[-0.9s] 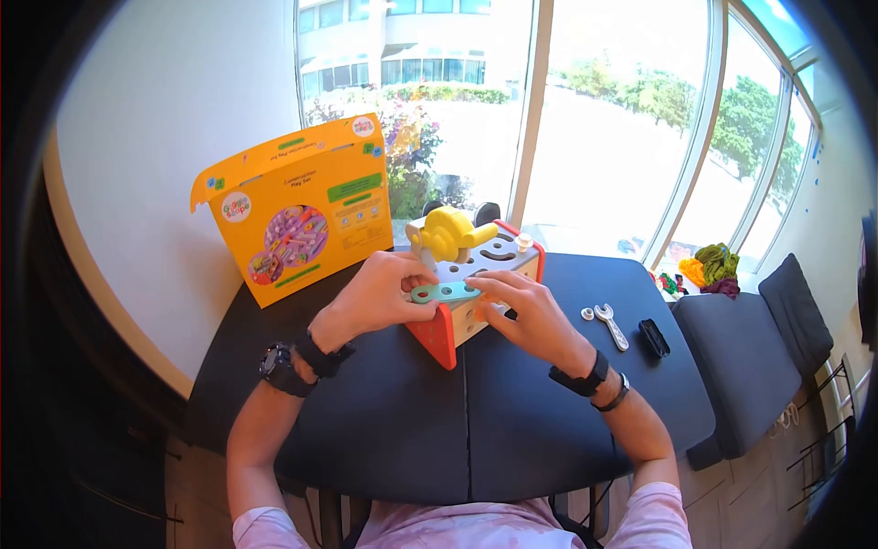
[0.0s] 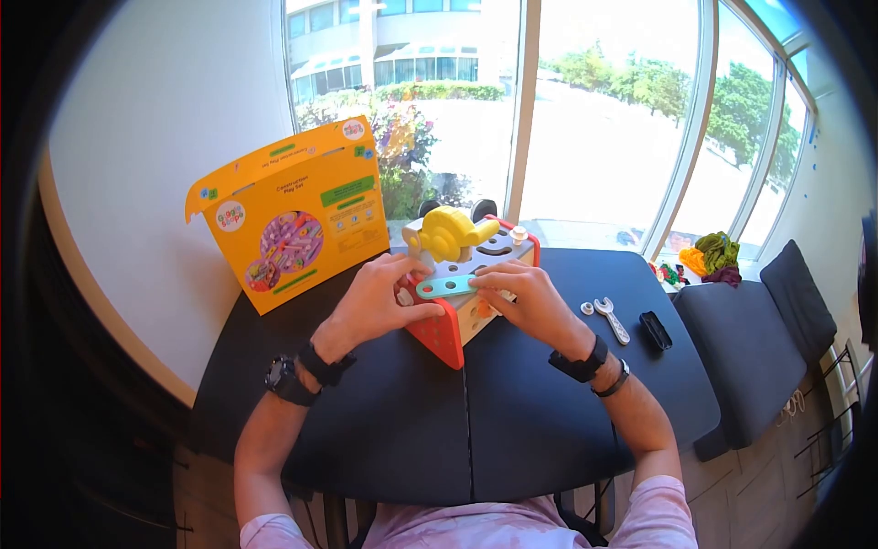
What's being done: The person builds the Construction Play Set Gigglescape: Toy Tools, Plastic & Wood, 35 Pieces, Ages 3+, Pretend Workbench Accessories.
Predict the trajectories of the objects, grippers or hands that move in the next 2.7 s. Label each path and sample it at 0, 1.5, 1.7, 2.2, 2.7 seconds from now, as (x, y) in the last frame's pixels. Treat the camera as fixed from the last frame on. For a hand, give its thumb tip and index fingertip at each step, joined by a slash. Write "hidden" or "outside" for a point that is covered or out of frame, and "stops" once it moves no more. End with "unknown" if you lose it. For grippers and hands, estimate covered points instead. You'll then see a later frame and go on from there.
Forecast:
small white toy nut: (587, 307) (587, 307) (574, 307) (479, 339) (476, 341)
left hand: (439, 311)/(428, 275) (431, 326)/(402, 257) stops
right hand: (483, 294)/(476, 280) (604, 307)/(606, 303) (581, 317)/(575, 311) (497, 362)/(477, 342) (611, 301)/(596, 293)

